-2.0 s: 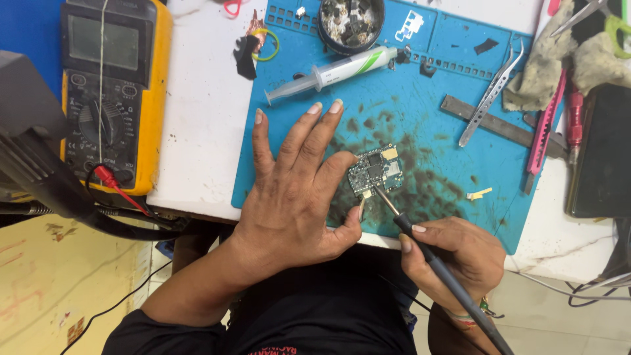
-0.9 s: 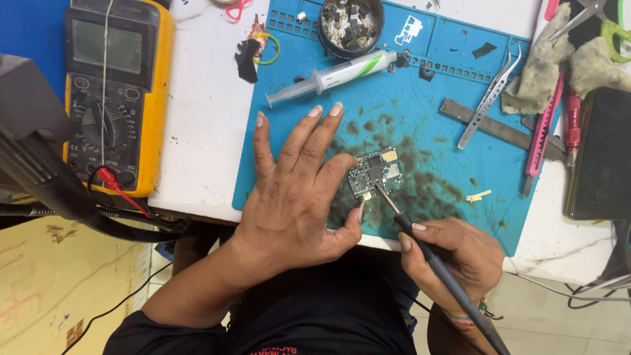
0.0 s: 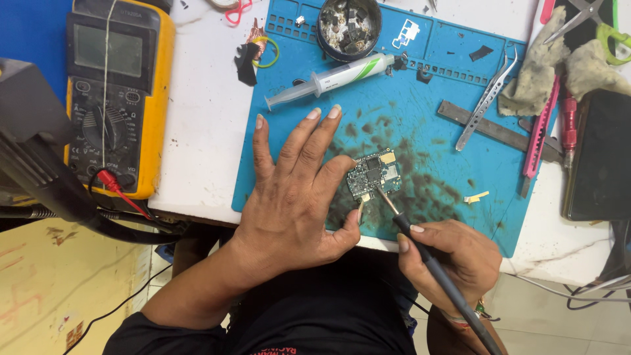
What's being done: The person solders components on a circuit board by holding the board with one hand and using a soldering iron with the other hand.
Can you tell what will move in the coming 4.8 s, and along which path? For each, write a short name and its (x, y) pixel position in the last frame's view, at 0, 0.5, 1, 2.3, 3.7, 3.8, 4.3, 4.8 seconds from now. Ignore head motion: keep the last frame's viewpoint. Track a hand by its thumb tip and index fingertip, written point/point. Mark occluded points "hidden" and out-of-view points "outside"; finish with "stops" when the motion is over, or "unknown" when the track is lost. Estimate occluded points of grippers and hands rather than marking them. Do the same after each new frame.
small green circuit board: (373, 175) (374, 175) (374, 176) (374, 175) (382, 175) (387, 176) (374, 187) (374, 189)
soldering iron with dark handle: (439, 271) (435, 271) (439, 271) (438, 270) (424, 256) (426, 264) (429, 260) (458, 267)
right hand: (405, 235)/(419, 228) (403, 233)/(419, 227) (405, 235)/(419, 228) (406, 235)/(421, 228) (404, 219)/(418, 204) (404, 218)/(417, 205) (402, 236)/(425, 212) (418, 233)/(430, 223)

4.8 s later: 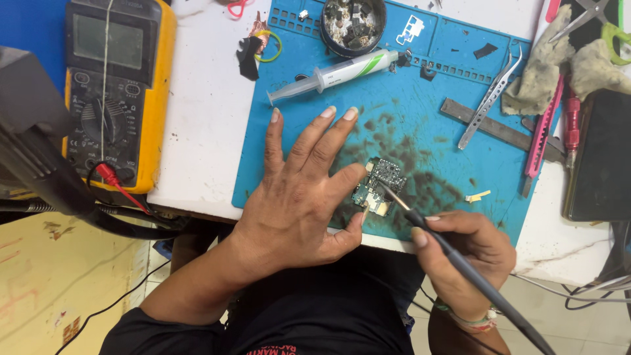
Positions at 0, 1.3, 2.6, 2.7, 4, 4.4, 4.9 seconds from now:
soldering iron with dark handle: (462, 265) (452, 266) (452, 266) (451, 265) (450, 265) (451, 263) (441, 246)
right hand: (422, 231)/(434, 222) (411, 231)/(423, 221) (412, 230)/(424, 223) (413, 230)/(424, 220) (413, 229)/(423, 220) (412, 229)/(423, 219) (406, 217)/(432, 188)

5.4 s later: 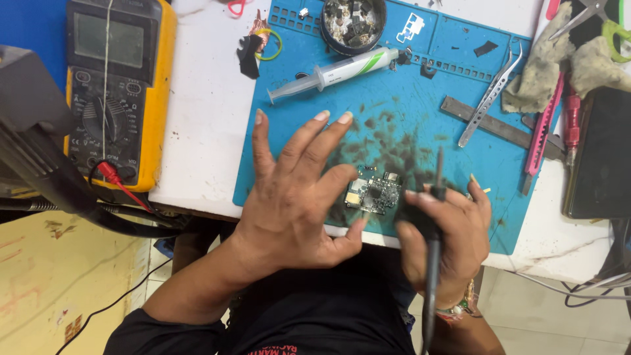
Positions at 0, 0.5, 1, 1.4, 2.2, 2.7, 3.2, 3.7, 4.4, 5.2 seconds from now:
soldering iron with dark handle: (434, 254) (453, 269) (447, 270) (447, 269) (445, 268) (446, 269) (447, 269) (448, 270) stops
left hand: (361, 219)/(344, 179) (363, 229)/(362, 185) (367, 236)/(358, 201) stops
right hand: (406, 222)/(433, 199) (417, 231)/(431, 222) (410, 230)/(425, 226) (410, 229)/(426, 224) (408, 230)/(423, 223) (410, 230)/(424, 224) (410, 230)/(424, 225) (413, 231)/(428, 227) stops

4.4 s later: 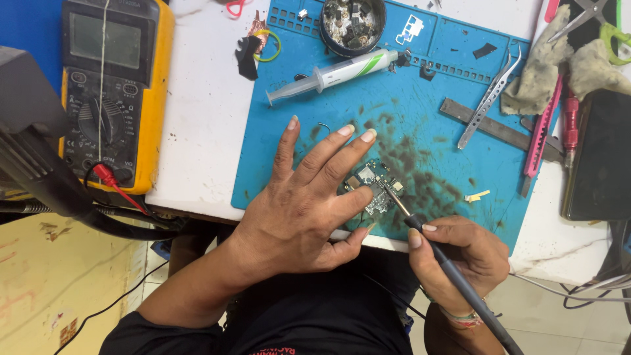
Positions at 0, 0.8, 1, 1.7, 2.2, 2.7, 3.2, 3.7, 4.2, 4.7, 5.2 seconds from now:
left hand: (366, 232)/(357, 202) (366, 232)/(358, 203) (366, 232)/(359, 203) (367, 233)/(359, 203) (367, 233)/(359, 203) (367, 232)/(359, 202) (367, 232)/(359, 202) (369, 232)/(360, 202) (368, 232)/(359, 202) (369, 231)/(359, 203) (378, 223)/(353, 180)
right hand: (417, 231)/(432, 228) (418, 232)/(432, 229) (418, 232)/(432, 228) (416, 232)/(430, 228) (416, 232)/(429, 228) (415, 232)/(428, 227) (412, 231)/(427, 226) (412, 231)/(427, 226) (412, 230)/(426, 225) (411, 230)/(425, 224) (432, 232)/(446, 223)

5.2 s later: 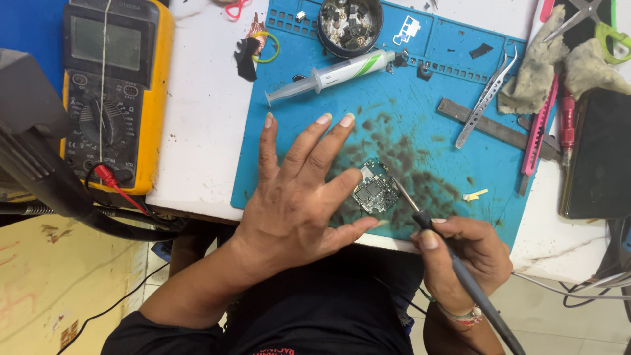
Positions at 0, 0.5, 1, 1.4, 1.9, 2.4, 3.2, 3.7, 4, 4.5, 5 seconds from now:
soldering iron with dark handle: (460, 269) (466, 266) (457, 274) (459, 273) (455, 274) (438, 278) stops
left hand: (375, 223)/(350, 181) (366, 221)/(357, 164) (357, 222)/(360, 162) (351, 223)/(357, 156) (355, 220)/(332, 173) stops
right hand: (429, 231)/(443, 223) (429, 228)/(443, 222) (419, 233)/(430, 226) (422, 232)/(434, 225) (417, 234)/(431, 228) (402, 234)/(420, 231) (395, 234)/(412, 232) stops

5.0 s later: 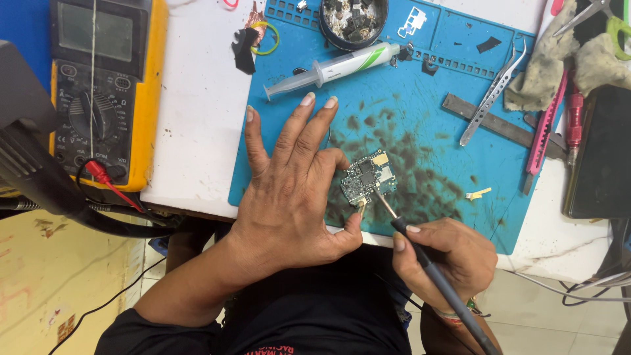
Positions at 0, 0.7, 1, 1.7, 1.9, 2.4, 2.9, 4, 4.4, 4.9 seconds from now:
small green circuit board: (368, 178) (368, 179) (373, 183) (376, 179) (378, 183) (385, 191) stops
soldering iron with dark handle: (438, 276) (439, 278) (451, 264) (417, 253) (449, 257) (467, 273) (459, 271) stops
left hand: (357, 217)/(333, 173) (357, 218)/(333, 173) (358, 220)/(350, 172) (352, 199)/(351, 168) (363, 215)/(358, 169) (354, 218)/(363, 185) (369, 224)/(361, 185) stops
right hand: (399, 231)/(414, 229) (406, 232)/(421, 228) (417, 221)/(432, 204) (393, 219)/(413, 196) (420, 232)/(448, 203) (429, 233)/(442, 228) (423, 229)/(433, 226) stops

